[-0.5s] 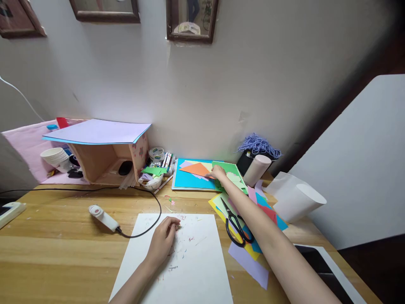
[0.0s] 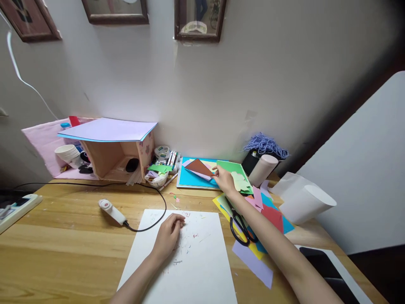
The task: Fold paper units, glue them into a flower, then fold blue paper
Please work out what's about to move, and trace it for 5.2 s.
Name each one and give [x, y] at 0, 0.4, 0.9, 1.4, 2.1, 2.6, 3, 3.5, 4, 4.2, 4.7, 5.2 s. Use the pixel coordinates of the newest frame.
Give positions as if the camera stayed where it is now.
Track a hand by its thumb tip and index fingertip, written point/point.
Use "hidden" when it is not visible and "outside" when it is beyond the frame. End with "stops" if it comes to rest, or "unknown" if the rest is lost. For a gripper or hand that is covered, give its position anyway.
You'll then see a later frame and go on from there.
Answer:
stack of folded paper triangles, orange and blue: [199, 169] [184, 201] [183, 215] [183, 236] [187, 222] [200, 175] [200, 169] stops
blue square paper sheet: hidden hidden hidden [189, 220] [207, 192] [234, 173] [192, 208] [202, 234] [202, 235] [200, 229] [199, 225] [197, 222]
left hand: [180, 221]/[185, 221] [169, 210]/[182, 208] [169, 212]/[178, 206] [172, 211]/[175, 210] [173, 212]/[174, 216] [189, 176]/[190, 174] [181, 203]/[186, 200] [190, 227]/[178, 199] [194, 255]/[201, 251] [195, 249]/[195, 252] [194, 220]/[191, 223] [188, 223]/[183, 207]
right hand: [213, 176]/[212, 170] [209, 203]/[207, 205] [206, 215]/[208, 219] [202, 226]/[203, 221] [217, 198]/[223, 206] [245, 185]/[248, 186] [212, 215]/[219, 218] [216, 227]/[220, 222] [217, 234]/[214, 231] [223, 262]/[217, 244] [213, 223]/[219, 229] [211, 219]/[215, 224]

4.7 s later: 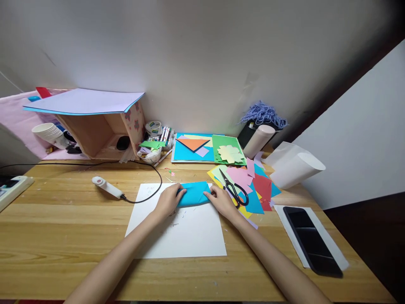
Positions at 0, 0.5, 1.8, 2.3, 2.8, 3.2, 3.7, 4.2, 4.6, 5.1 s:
left hand: [187, 191]/[185, 193] [182, 194]/[177, 180] [180, 189]/[179, 194] [177, 188]/[173, 196] [178, 188]/[173, 196] [179, 188]/[170, 198] [178, 188]/[173, 198] [176, 186]/[176, 191] [176, 187]/[175, 192] [178, 189]/[175, 194]
right hand: [206, 192]/[211, 197] [204, 189]/[208, 193] [208, 189]/[209, 188] stops

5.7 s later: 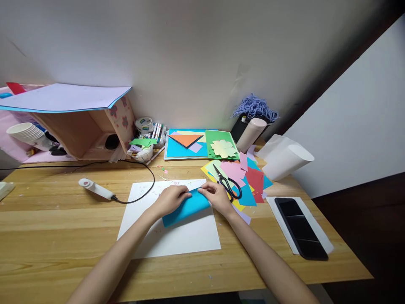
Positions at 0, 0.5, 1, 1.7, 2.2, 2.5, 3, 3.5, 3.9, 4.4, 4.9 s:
blue square paper sheet: [187, 208] [190, 199] [190, 199] [191, 199] [190, 200] [192, 196] [192, 194] [195, 187] [194, 185] [194, 183] [191, 182]
left hand: [191, 193]/[188, 198] [186, 184]/[187, 190] [183, 186]/[185, 193] [186, 186]/[186, 192] [184, 186]/[182, 195] [189, 189]/[187, 198] [189, 191]/[187, 200] [192, 192]/[187, 203] [190, 190]/[187, 201] [188, 189]/[187, 197] [186, 188]/[184, 197]
right hand: [198, 189]/[200, 191] [196, 188]/[195, 190] [193, 191]/[192, 192] [201, 184]/[203, 192] [194, 192]/[194, 196] [197, 188]/[201, 196] [195, 192]/[198, 198] [197, 188]/[202, 195] [195, 191]/[198, 197] [192, 195]/[194, 197] [192, 198]/[191, 197]

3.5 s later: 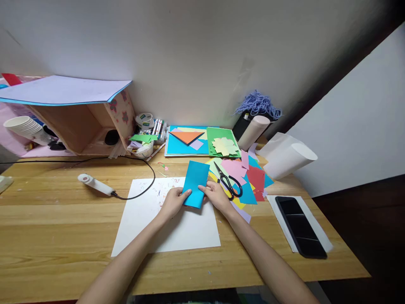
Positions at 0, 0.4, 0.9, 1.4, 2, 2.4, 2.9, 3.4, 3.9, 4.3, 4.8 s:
blue square paper sheet: [196, 184] [194, 182] [194, 181] [192, 179] [195, 182] [199, 178] [197, 179] [195, 177] [194, 178] [193, 178] [189, 178]
left hand: [192, 189]/[187, 200] [190, 188]/[188, 198] [189, 186]/[187, 195] [186, 185]/[184, 194] [188, 187]/[184, 196] [196, 192]/[192, 194] [196, 193]/[193, 197] [194, 190]/[190, 198] [192, 190]/[186, 196] [190, 190]/[184, 195] [192, 189]/[190, 192]
right hand: [198, 186]/[203, 192] [195, 188]/[198, 194] [193, 192]/[194, 194] [192, 196]/[192, 194] [193, 194]/[194, 199] [195, 187]/[197, 197] [208, 176]/[209, 192] [196, 192]/[195, 192] [207, 185]/[208, 186] [216, 175]/[216, 176] [198, 186]/[201, 191]

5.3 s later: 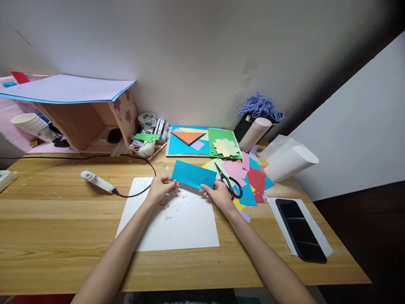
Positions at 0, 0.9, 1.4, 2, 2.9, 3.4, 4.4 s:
blue square paper sheet: [194, 176] [204, 166] [189, 187] [190, 193] [188, 184] [188, 184] [191, 182]
left hand: [180, 181]/[177, 183] [174, 173]/[178, 176] [182, 182]/[184, 181] [178, 192]/[176, 171] [174, 174]/[178, 175] [181, 186]/[169, 169] [182, 180]/[182, 181]
right hand: [200, 184]/[205, 189] [211, 178]/[215, 184] [199, 188]/[201, 192] [211, 194]/[201, 188] [198, 183]/[199, 182] [195, 181]/[199, 182] [206, 177]/[212, 172]

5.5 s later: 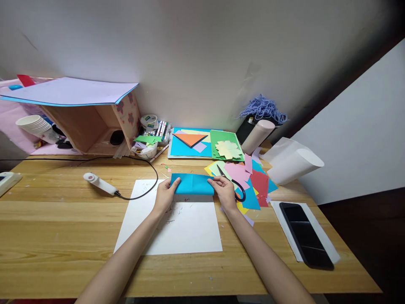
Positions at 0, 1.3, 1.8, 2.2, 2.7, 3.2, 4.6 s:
blue square paper sheet: [192, 184] [188, 202] [189, 202] [189, 208] [192, 195] stops
left hand: [180, 179]/[180, 186] [187, 192]/[186, 194] [187, 192]/[186, 194] [190, 196]/[187, 201] [188, 187]/[188, 191] stops
right hand: [208, 180]/[211, 180] [200, 189]/[202, 188] [201, 188]/[202, 187] [201, 188]/[202, 189] [191, 197]/[191, 194] [196, 189]/[195, 191] [205, 182]/[206, 189]

